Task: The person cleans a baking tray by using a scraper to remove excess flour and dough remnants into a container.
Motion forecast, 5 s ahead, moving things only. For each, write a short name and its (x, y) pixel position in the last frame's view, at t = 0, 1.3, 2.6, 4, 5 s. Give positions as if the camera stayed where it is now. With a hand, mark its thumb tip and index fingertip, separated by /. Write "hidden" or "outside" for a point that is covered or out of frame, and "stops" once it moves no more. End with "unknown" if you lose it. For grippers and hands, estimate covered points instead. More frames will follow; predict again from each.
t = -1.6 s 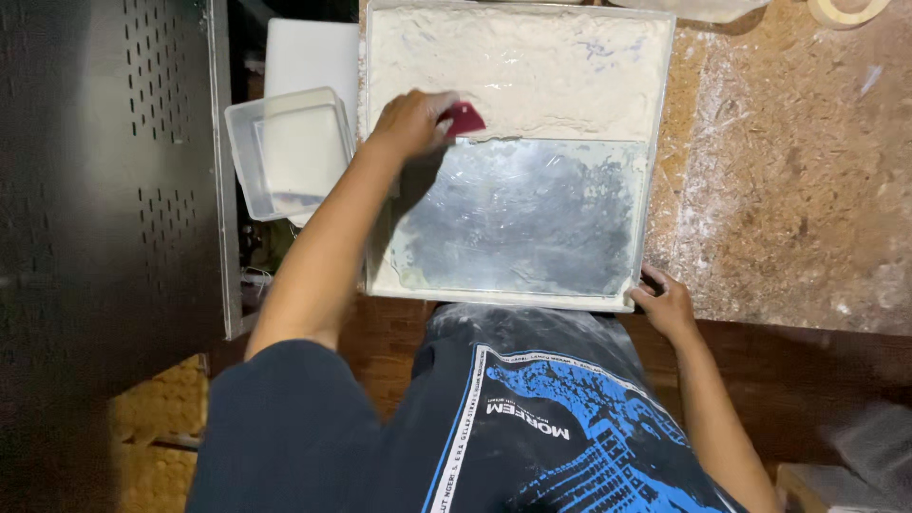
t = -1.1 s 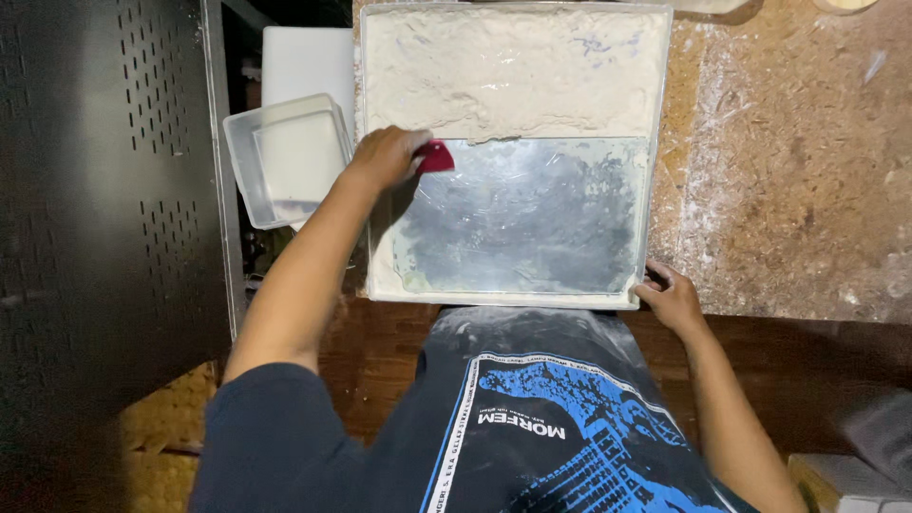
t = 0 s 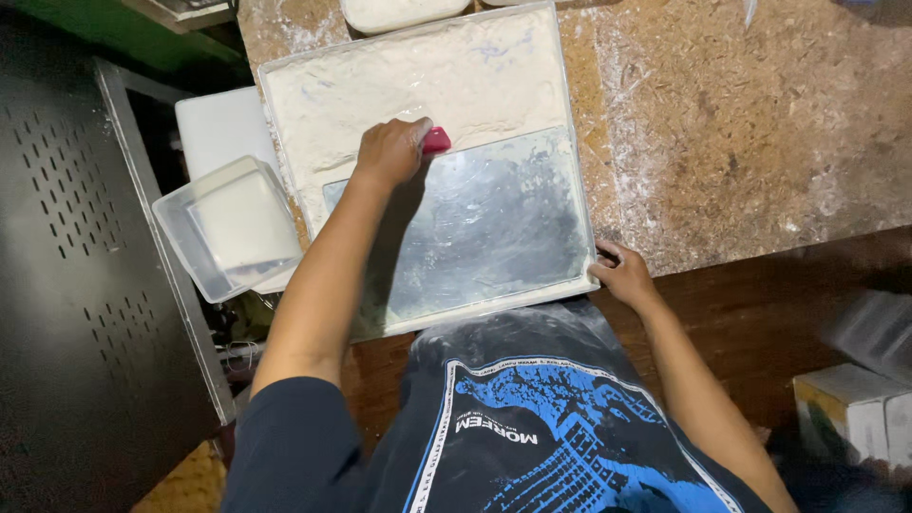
pink plastic scraper: (432, 140) (446, 137) (508, 121) (333, 273) (309, 157)
left hand: (420, 149)/(424, 147) (434, 143)/(440, 141) (488, 140)/(500, 126) (339, 294)/(331, 285) (311, 174)/(304, 168)
right hand: (589, 275)/(595, 248) (596, 275)/(596, 249) (593, 277)/(592, 249) (565, 240)/(586, 211) (564, 244)/(586, 217)

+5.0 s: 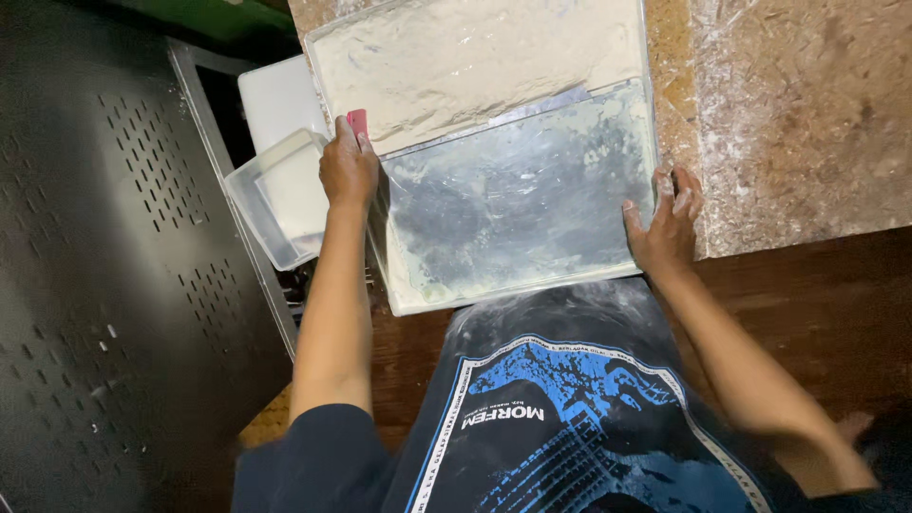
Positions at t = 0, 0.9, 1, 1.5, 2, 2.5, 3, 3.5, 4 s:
pink plastic scraper: (356, 125) (394, 135) (432, 159) (370, 220) (377, 212) (381, 219) (387, 223) (439, 229) (439, 229)
clear glass sheet: (520, 197) (536, 188) (528, 186) (516, 194) (499, 177) (496, 172) (507, 194) (521, 189) (520, 185)
left hand: (360, 143)/(352, 137) (396, 157)/(404, 131) (418, 189)/(428, 163) (366, 218)/(350, 211) (384, 223)/(372, 212) (385, 221)/(381, 219) (383, 221)/(380, 215) (397, 229)/(397, 218) (320, 300)/(360, 231)
right hand: (630, 212)/(658, 181) (622, 215)/(652, 180) (615, 218)/(641, 183) (491, 173)/(485, 148) (424, 186)/(440, 148) (412, 186)/(440, 153) (424, 203)/(434, 182) (433, 172)/(460, 163) (422, 141)/(482, 134)

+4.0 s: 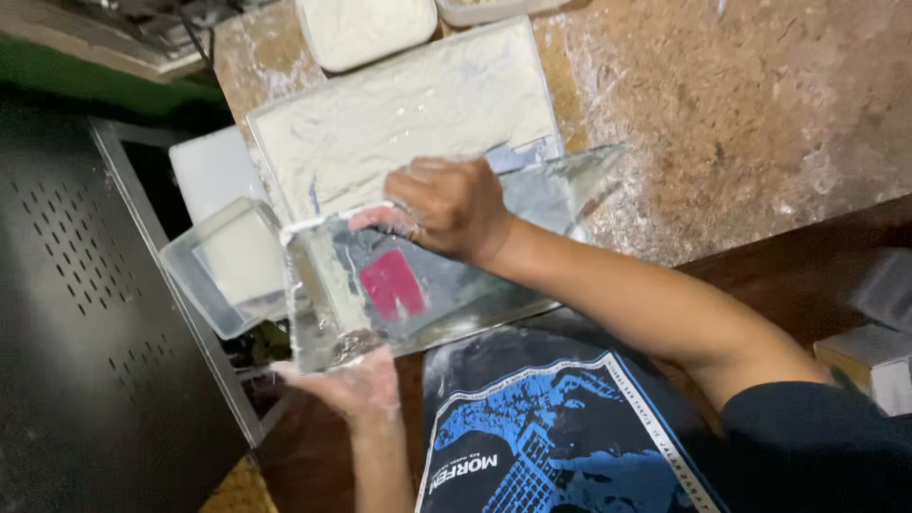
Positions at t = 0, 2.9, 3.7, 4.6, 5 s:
pink plastic scraper: (392, 285) (517, 177) (565, 183) (617, 152) (526, 142)
clear glass sheet: (449, 259) (637, 266) (628, 278) (615, 275) (607, 274)
left hand: (273, 378)/(309, 305) (518, 186)/(518, 159) (555, 218)/(576, 187) (602, 186)/(619, 118) (529, 182)/(531, 156)
right hand: (361, 230)/(413, 218) (839, 115)/(818, 71) (786, 123)/(789, 49) (778, 129)/(768, 50) (801, 137)/(782, 52)

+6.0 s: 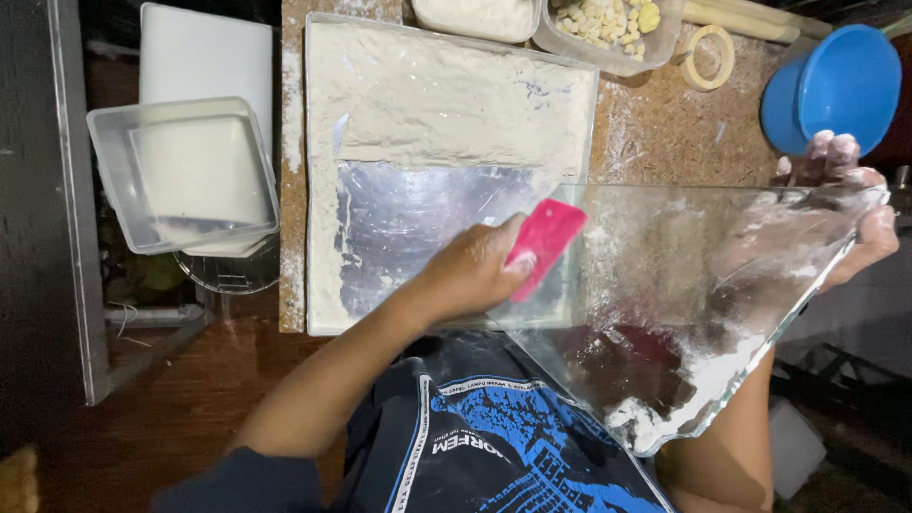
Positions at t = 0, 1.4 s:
pink plastic scraper: (542, 245) (682, 291)
clear glass sheet: (677, 299) (653, 283)
left hand: (529, 266)/(527, 239) (631, 312)/(656, 272)
right hand: (870, 220)/(848, 192) (849, 196)/(816, 168)

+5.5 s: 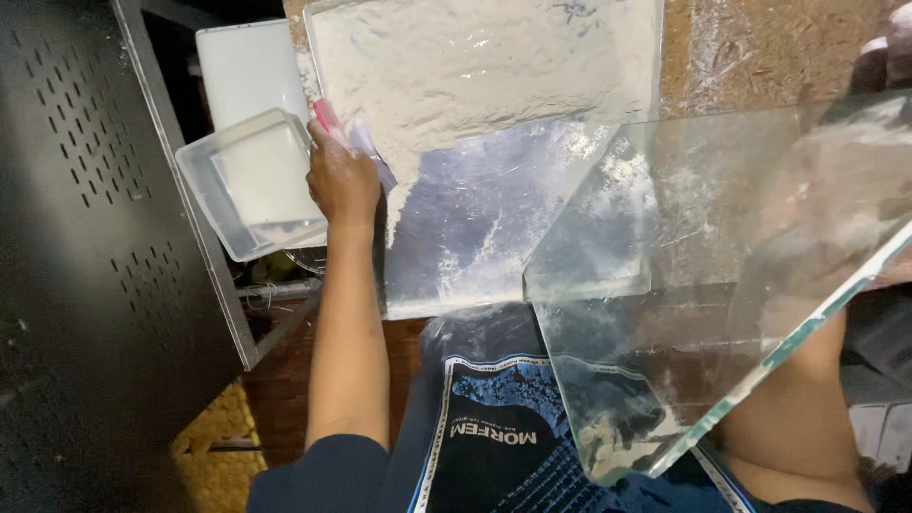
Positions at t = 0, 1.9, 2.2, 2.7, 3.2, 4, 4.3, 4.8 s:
pink plastic scraper: (333, 125) (397, 51) (413, 33) (440, 32) (476, 25) (547, 24) (567, 45) (616, 49)
clear glass sheet: (705, 271) (720, 282) (735, 285) (733, 288) (718, 287) (750, 283) (752, 289) (758, 293)
left hand: (347, 150)/(316, 130) (375, 76)/(391, 42) (383, 64)/(405, 29) (414, 54)/(434, 34) (455, 37)/(464, 30) (521, 36)/(528, 24) (543, 37)/(548, 41) (594, 53)/(602, 44)
right hand: outside outside/(909, 142) (886, 262)/(880, 215) outside outside outside outside outside

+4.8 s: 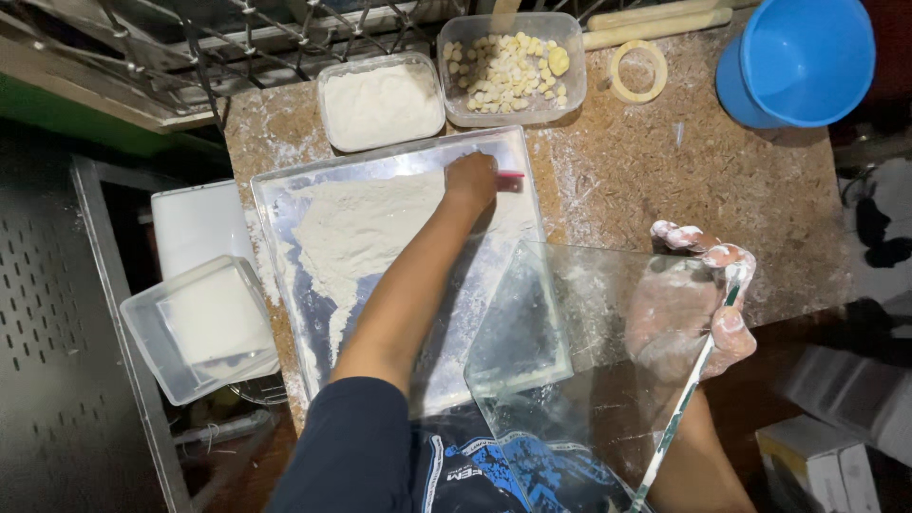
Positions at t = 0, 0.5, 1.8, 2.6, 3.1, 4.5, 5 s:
pink plastic scraper: (506, 178) (422, 322) (401, 342) (401, 342) hidden (421, 333) (398, 383)
clear glass sheet: (598, 363) (582, 372) (602, 276) (785, 5) outside (689, 73) (689, 73)
left hand: (484, 186)/(490, 179) (439, 356)/(409, 309) (522, 349)/(539, 329) (702, 114)/(686, 108) (749, 31)/(752, 18) (423, 338)/(403, 320) (326, 399)/(297, 383)
right hand: (728, 324)/(717, 276) (726, 269)/(680, 251) (696, 168)/(672, 166) outside outside (489, 230)/(489, 217) (429, 142)/(420, 132)

